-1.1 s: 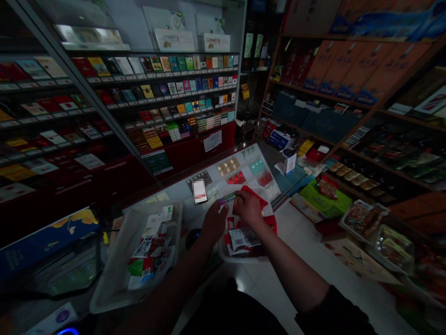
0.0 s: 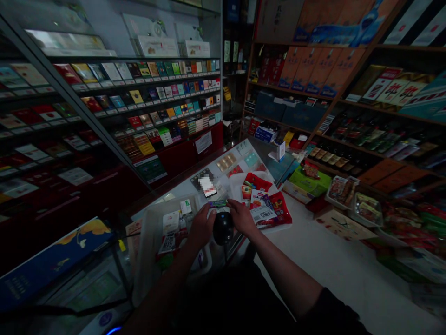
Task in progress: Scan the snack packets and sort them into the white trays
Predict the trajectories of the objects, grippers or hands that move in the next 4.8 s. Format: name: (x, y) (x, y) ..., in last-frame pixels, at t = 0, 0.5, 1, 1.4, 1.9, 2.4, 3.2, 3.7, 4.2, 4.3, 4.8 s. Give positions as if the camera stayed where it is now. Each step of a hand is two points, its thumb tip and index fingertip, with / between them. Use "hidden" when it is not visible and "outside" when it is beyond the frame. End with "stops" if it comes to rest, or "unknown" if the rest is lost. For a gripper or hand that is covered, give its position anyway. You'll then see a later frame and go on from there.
green and purple candy stick: (219, 203) (217, 205) (193, 209) (171, 234) (171, 241) (172, 237) hidden hidden hidden hidden hidden
left hand: (214, 211)/(214, 204) (211, 212)/(210, 204) (186, 221)/(187, 211) (164, 239)/(168, 233) (165, 246)/(169, 244) (166, 243)/(168, 240) (232, 229)/(230, 219) (257, 222)/(256, 213) (259, 217)/(258, 220) (256, 217)/(257, 219) (255, 213)/(254, 212)
right hand: (232, 209)/(226, 200) (230, 212)/(224, 202) (206, 220)/(203, 207) (184, 243)/(176, 235) (181, 251)/(172, 243) unknown

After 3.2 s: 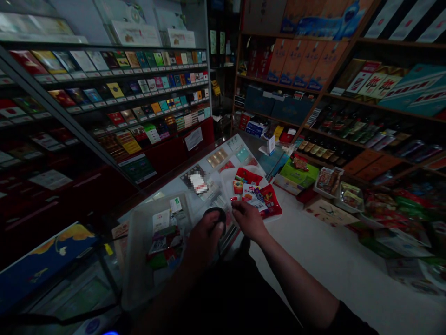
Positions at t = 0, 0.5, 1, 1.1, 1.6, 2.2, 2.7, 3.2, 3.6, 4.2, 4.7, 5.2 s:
white snack packet with barcode: (256, 204) (256, 204) (250, 206) (250, 206) (252, 200) (243, 191) (223, 191) (218, 196) (218, 198) (214, 193) (189, 206) (164, 238)
left hand: (221, 224)/(220, 214) (247, 214)/(246, 206) (249, 210)/(249, 213) (247, 210)/(248, 211) (246, 206)/(245, 205) (231, 192)/(226, 186) (210, 194)/(208, 186) (205, 198)/(203, 192) (203, 202)/(202, 195) (199, 198)/(197, 192) (172, 213)/(169, 207) (142, 241)/(141, 236)
right hand: (234, 211)/(230, 205) (260, 203)/(260, 200) (260, 206)/(260, 203) (260, 207)/(260, 203) (262, 203)/(261, 203) (256, 190)/(256, 190) (239, 188)/(236, 182) (234, 192)/(231, 186) (234, 193)/(230, 187) (230, 187)/(228, 183) (209, 199)/(205, 196) (186, 231)/(180, 227)

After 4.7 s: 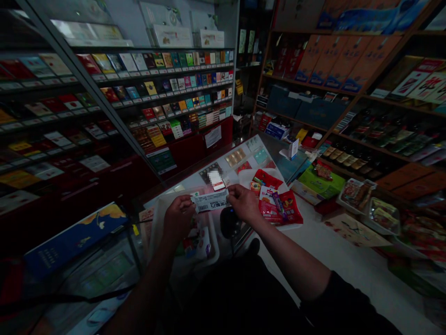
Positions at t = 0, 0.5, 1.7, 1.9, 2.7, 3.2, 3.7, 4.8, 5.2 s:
white snack packet with barcode: (210, 201) (185, 227) (185, 236) stops
red candy stick: hidden (272, 219) (272, 219) (272, 219) (272, 219) (272, 219) (268, 202) (246, 193) (240, 194)
left hand: (195, 205)/(192, 200) (167, 227)/(166, 222) (186, 224)/(184, 223) (217, 223)/(216, 221) (263, 217)/(266, 215) (264, 214)/(268, 215) (262, 208)/(264, 200) (236, 198)/(238, 190) (231, 197)/(234, 192)
right hand: (230, 197)/(226, 194) (205, 224)/(200, 220) (213, 244)/(211, 238) (235, 229)/(232, 224) (285, 214)/(282, 215) (283, 212)/(280, 213) (285, 204)/(281, 200) (258, 197)/(257, 188) (251, 200)/(250, 190)

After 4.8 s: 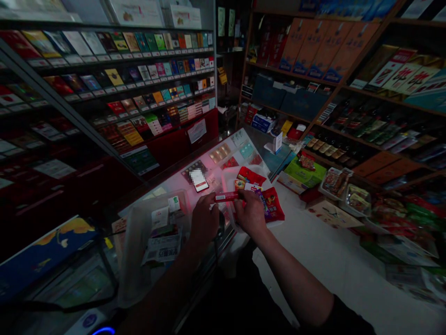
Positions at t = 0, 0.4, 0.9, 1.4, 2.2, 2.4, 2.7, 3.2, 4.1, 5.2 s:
red candy stick: (226, 196) (220, 197) (216, 200) (214, 201) (205, 199) (193, 205) (166, 222) (174, 235) hidden hidden
left hand: (214, 204)/(217, 194) (208, 203)/(213, 196) (204, 205)/(206, 197) (199, 203)/(204, 201) (187, 207)/(193, 201) (168, 217)/(177, 210) (144, 231)/(155, 224) (160, 229)/(170, 227) (209, 214)/(211, 208) (246, 202)/(247, 198)
right hand: (237, 201)/(236, 191) (230, 203)/(230, 193) (229, 204)/(226, 196) (229, 204)/(224, 198) (220, 202)/(216, 196) (208, 209)/(203, 202) (181, 239)/(174, 228) (171, 263)/(169, 254) (212, 239)/(210, 236) (252, 205)/(254, 207)

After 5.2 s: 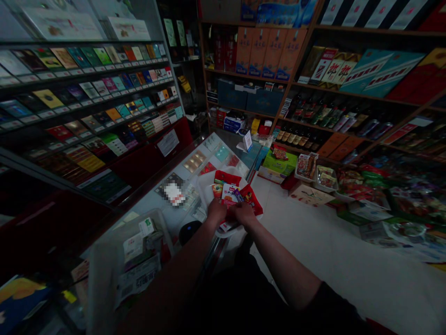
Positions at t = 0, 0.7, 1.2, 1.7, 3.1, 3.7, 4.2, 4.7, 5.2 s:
red and white snack pouch: (229, 197) (223, 192) (205, 190) (194, 197) (159, 212) (128, 265) (129, 278) (130, 277) (128, 268)
left hand: (224, 207)/(226, 201) (211, 201)/(213, 199) (182, 205)/(184, 195) (171, 213)/(175, 201) (127, 242)/(131, 232) (94, 302)/(101, 294) (96, 311)/(100, 307) (102, 308)/(104, 307) (120, 275)/(118, 270)
right hand: (230, 208)/(233, 210) (229, 198)/(228, 197) (213, 200)/(214, 196) (204, 204)/(206, 204) (169, 216)/(172, 213) (144, 261)/(137, 261) (137, 277)/(135, 277) (136, 285)/(139, 281) (139, 282)/(140, 282)

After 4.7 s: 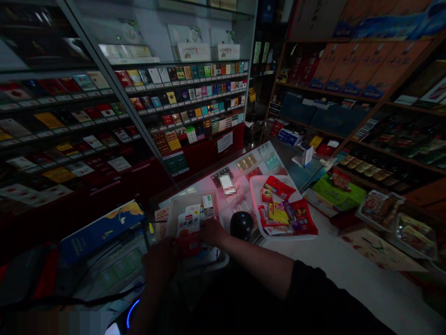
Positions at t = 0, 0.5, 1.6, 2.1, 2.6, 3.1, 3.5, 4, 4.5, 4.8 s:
red and white snack pouch: (190, 232) (194, 223) (188, 228) stops
small orange snack box: (268, 195) (268, 195) (271, 188) (269, 189) (271, 188) (264, 182) (247, 183) (240, 190) (238, 194) (239, 195)
left hand: (178, 241)/(175, 242) (196, 223)/(192, 220) (271, 195)/(270, 194) unknown
right hand: (198, 238)/(199, 236) (205, 236)/(205, 236) (274, 196)/(273, 195) (272, 197)/(271, 198) (278, 192)/(274, 191) (272, 191)/(265, 186) (256, 197)/(249, 190) (249, 201)/(243, 196) (247, 204)/(241, 199) (248, 205)/(241, 199)

